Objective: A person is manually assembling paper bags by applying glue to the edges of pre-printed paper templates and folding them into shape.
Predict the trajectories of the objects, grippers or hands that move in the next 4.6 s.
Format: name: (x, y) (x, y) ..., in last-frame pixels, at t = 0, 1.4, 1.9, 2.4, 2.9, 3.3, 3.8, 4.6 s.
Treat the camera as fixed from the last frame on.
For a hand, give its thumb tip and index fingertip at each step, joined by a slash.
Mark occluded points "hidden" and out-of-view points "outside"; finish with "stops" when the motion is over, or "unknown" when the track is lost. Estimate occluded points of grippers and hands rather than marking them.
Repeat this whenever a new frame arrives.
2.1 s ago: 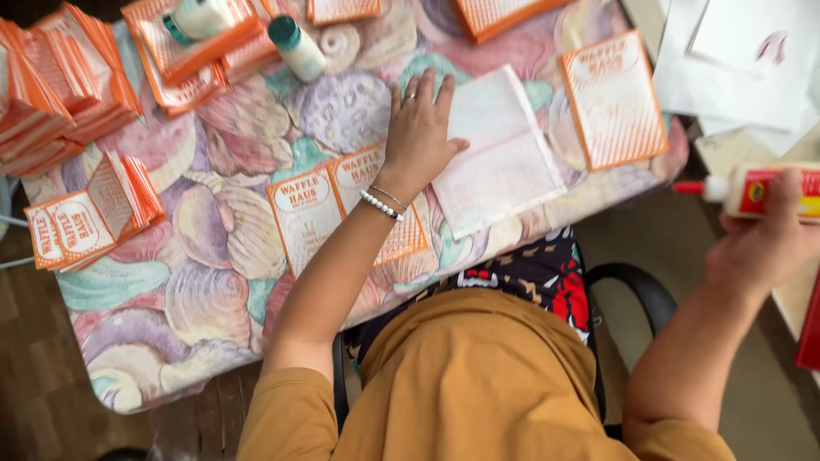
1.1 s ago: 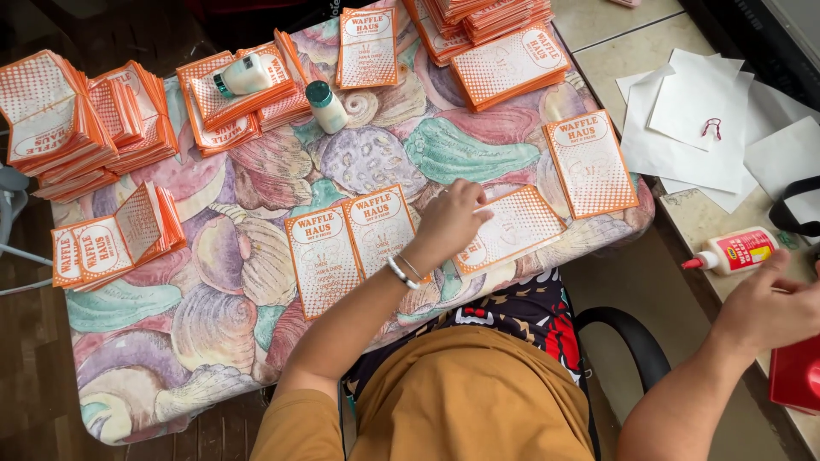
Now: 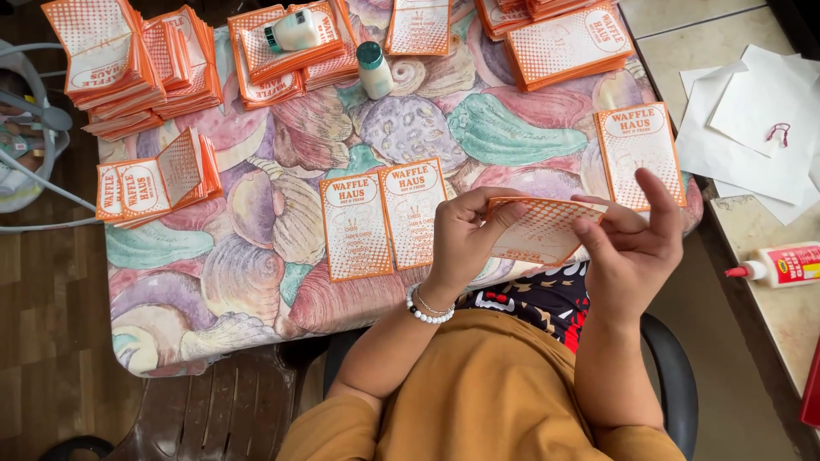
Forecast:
orange and white Waffle Haus paper bag: (545, 230) (543, 232) (532, 225) (541, 223) (545, 217) (563, 235) stops
left hand: (524, 206)/(524, 201) (505, 214)/(511, 213) (511, 207)/(515, 205) (544, 221)/(535, 190) (491, 201)/(486, 194) (497, 205)/(496, 204) stops
right hand: (578, 221)/(645, 179) (595, 218)/(648, 190) (551, 201)/(554, 205) (579, 195)/(580, 206) (578, 223)/(617, 176) (608, 230)/(667, 166) (628, 213)/(671, 184) (639, 210)/(664, 195)

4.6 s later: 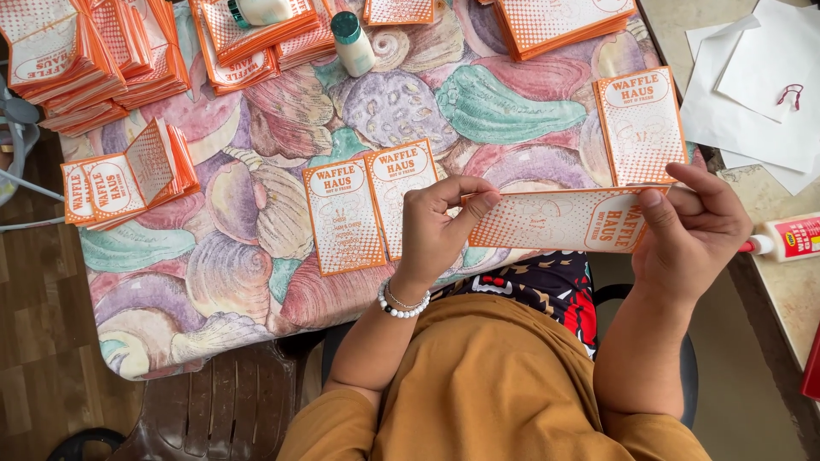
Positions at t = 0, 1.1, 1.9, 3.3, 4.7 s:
orange and white Waffle Haus paper bag: (561, 219) (520, 200) (494, 185) (636, 120) (636, 120)
left hand: (495, 195)/(492, 195) (464, 176)/(461, 178) (429, 169)/(430, 165) (416, 248)/(427, 235) (446, 241)/(448, 226)
right hand: (647, 190)/(674, 173) (703, 175)/(693, 188) (647, 170)/(628, 184) (673, 132)/(717, 91) (667, 174)/(678, 160)

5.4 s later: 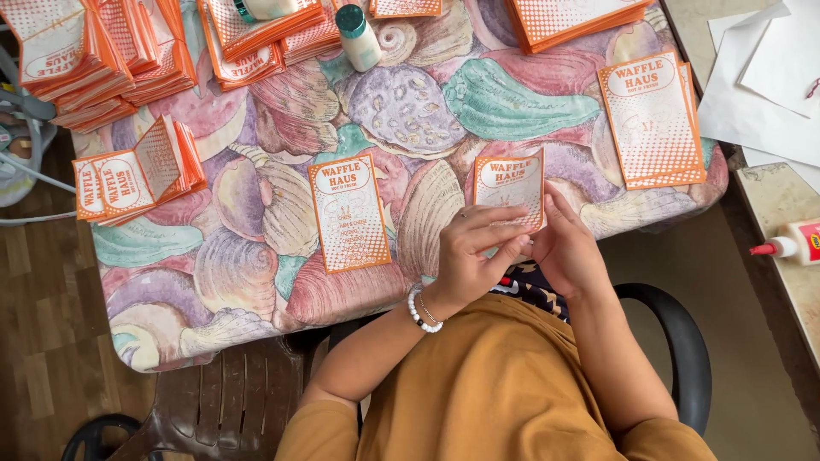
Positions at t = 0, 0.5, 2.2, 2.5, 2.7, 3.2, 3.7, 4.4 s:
white glue bottle with red nozzle: (801, 242) (801, 242) (801, 242) (739, 221) (696, 207) (519, 218) (515, 223) (557, 212)
orange and white Waffle Haus paper bag: (509, 195) (526, 186) (532, 158) (531, 157) (528, 156) (523, 150) stops
left hand: (526, 235)/(531, 232) (460, 216)/(441, 189) (509, 197)/(528, 171) (498, 210)/(521, 175) (487, 224)/(518, 172) (483, 227)/(515, 177) stops
right hand: (549, 197)/(534, 178) (564, 193)/(593, 146) unknown

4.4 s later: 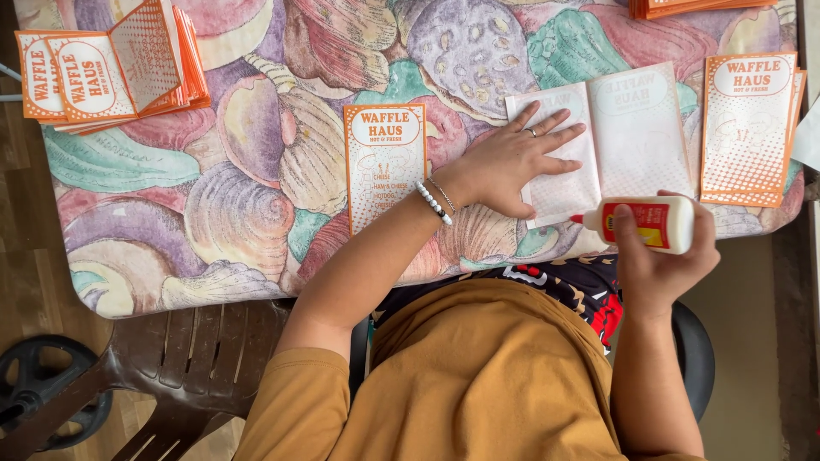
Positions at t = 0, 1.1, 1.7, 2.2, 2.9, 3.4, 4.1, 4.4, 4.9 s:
white glue bottle with red nozzle: (643, 224) (678, 224) (654, 229) (714, 233) (787, 246) (611, 247) (616, 237) (611, 238) (666, 226)
orange and white Waffle Haus paper bag: (597, 146) (595, 145) (593, 147) (597, 140) (571, 143) (567, 142) stops
left hand: (527, 216)/(580, 167) (524, 215)/(580, 167) (523, 214)/(577, 168) (554, 216)/(579, 167) (560, 196)/(590, 170) (525, 229)/(549, 186) stops
right hand: (623, 203)/(663, 201) (665, 200)/(707, 206) (639, 207)/(681, 208) (690, 209)/(736, 210) (767, 228)/outside (570, 239)/(606, 225) (585, 221)/(614, 219) (582, 221)/(610, 220) (637, 210)/(698, 213)

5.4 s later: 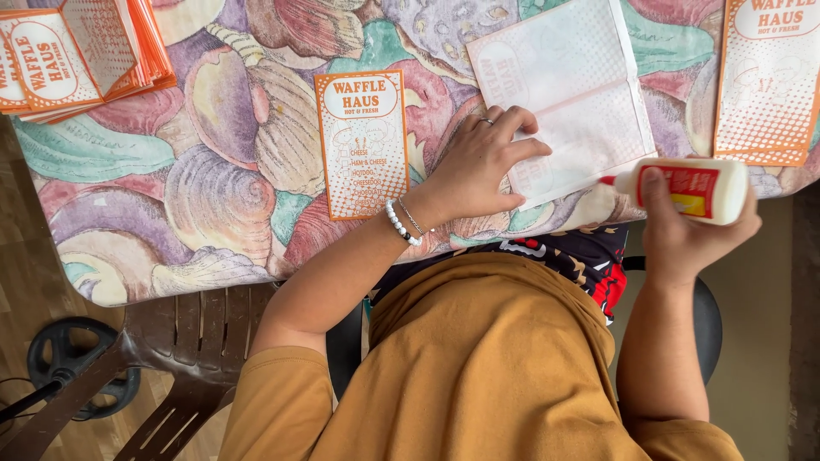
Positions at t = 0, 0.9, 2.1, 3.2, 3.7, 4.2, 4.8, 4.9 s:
white glue bottle with red nozzle: (685, 190) (673, 189) (748, 171) hidden outside stops
orange and white Waffle Haus paper bag: (561, 97) (561, 99) (567, 101) (563, 120) (637, 168) (597, 170) (669, 238) (674, 241)
left hand: (519, 198)/(543, 153) (517, 200)/(541, 155) (520, 203)/(544, 154) (513, 92)/(514, 24) (608, 167)/(581, 148) (569, 181)/(577, 118) (678, 215)/(672, 175) (676, 210)/(667, 196)
right hand: (657, 162)/(694, 171) (643, 167)/(682, 180) (710, 147)/(759, 162) unknown

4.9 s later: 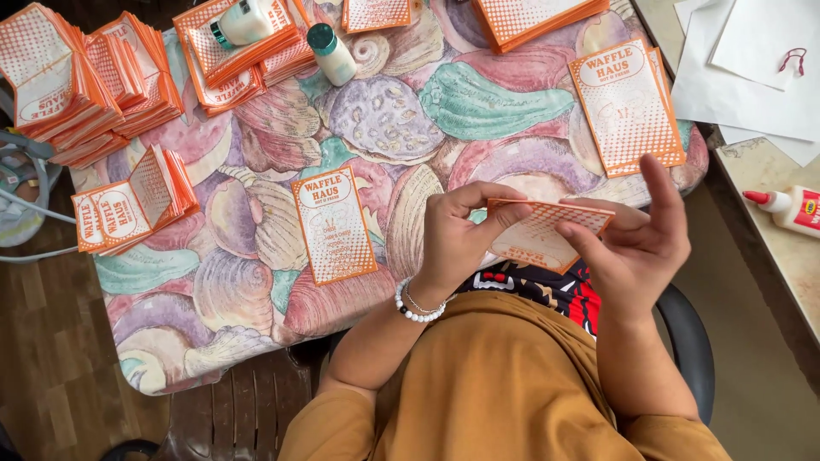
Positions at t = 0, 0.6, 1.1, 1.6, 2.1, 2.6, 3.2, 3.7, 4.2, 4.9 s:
orange and white Waffle Haus paper bag: (545, 232) (539, 242) (526, 239) (516, 231) (499, 213) (551, 224) (554, 215) (550, 215) (550, 214) (491, 208)
left hand: (529, 207)/(521, 200) (518, 215)/(518, 209) (504, 205)/(500, 200) (496, 211)/(492, 208) (443, 190)/(439, 186) (494, 201)/(489, 195) (474, 201)/(471, 190) (468, 198)/(467, 192) (468, 195)/(467, 191) (464, 183)/(464, 186)
right hand: (565, 220)/(651, 163) (584, 215)/(687, 167) (576, 209)/(634, 165) (564, 197)/(570, 204) (543, 242)/(583, 163) (597, 217)/(629, 146) (627, 188)/(688, 149) (627, 185)/(678, 150) (627, 182)/(665, 148) (515, 182)/(520, 184)

